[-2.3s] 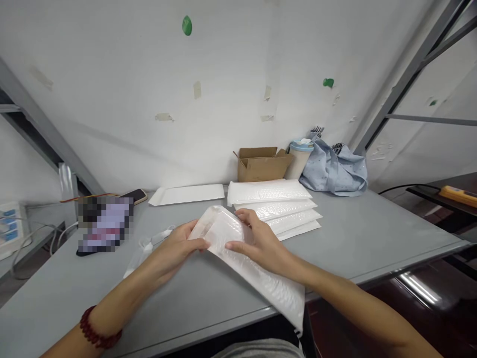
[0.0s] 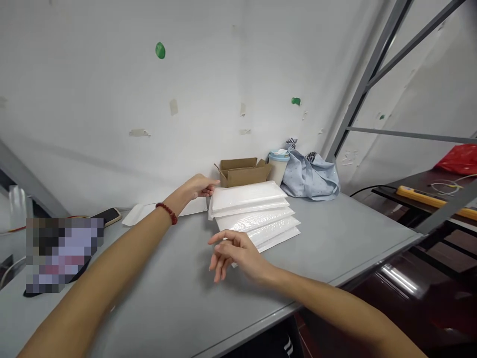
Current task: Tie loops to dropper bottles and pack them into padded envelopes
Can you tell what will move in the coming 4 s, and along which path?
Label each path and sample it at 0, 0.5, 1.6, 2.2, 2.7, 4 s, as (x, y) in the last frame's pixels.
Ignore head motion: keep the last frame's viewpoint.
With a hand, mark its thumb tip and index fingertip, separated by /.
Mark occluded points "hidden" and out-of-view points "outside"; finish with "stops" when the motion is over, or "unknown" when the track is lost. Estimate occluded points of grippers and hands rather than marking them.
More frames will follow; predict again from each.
white padded envelope: (153, 211) (165, 209) (197, 254) (226, 272) (221, 267) (225, 272)
left hand: (222, 186)/(213, 189) (184, 214)/(183, 210) (158, 228)/(160, 209) (198, 266)/(204, 255) (174, 258)/(164, 269) (167, 241)/(168, 246)
right hand: (214, 246)/(210, 244) (211, 249)/(209, 250) (229, 233)/(217, 233) (212, 307)/(195, 249) (217, 280)/(198, 261) (217, 262)/(212, 237)

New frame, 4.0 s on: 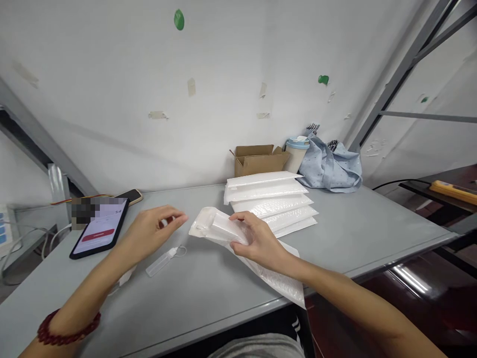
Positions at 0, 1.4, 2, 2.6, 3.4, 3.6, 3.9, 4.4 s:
clear dropper bottle with loop: (121, 281) hidden (150, 253) (190, 238) hidden hidden hidden hidden
left hand: (188, 221)/(187, 226) (207, 242)/(209, 249) (162, 241)/(160, 232) (204, 235)/(203, 238) (203, 245)/(203, 257) (200, 253)/(199, 266) (200, 247)/(203, 256) (205, 255)/(201, 269)
right hand: (234, 244)/(230, 221) (231, 256)/(221, 233) (232, 249)/(226, 227) (232, 251)/(224, 228) (232, 251)/(223, 229) (231, 255)/(220, 235) stops

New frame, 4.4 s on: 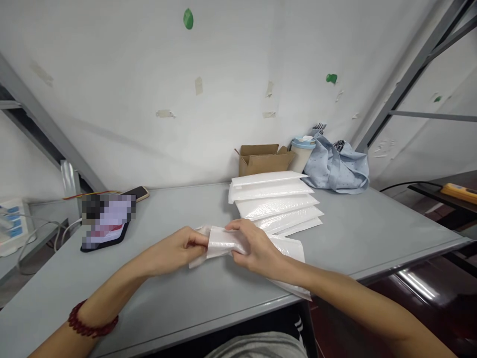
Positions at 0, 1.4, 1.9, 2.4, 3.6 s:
white padded envelope: (256, 256) (223, 281) (236, 296) (238, 229) (272, 175)
left hand: (210, 251)/(206, 265) (209, 216)/(215, 204) (213, 233)/(213, 235) unknown
right hand: (236, 252)/(226, 231) (231, 241)/(226, 231) (240, 228)/(236, 230) (239, 227)/(230, 228) (294, 226)/(297, 240)

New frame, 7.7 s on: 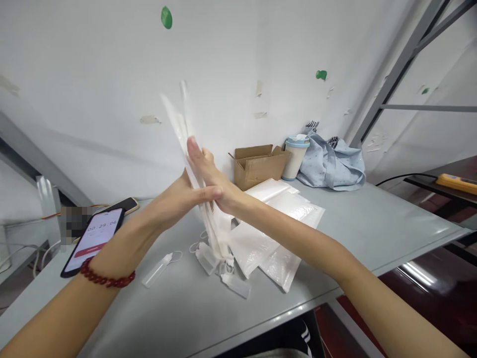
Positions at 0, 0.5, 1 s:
bunch of white padded envelopes: (200, 177) (181, 154) hidden
left hand: (216, 178)/(216, 161) (201, 168)/(198, 150) unknown

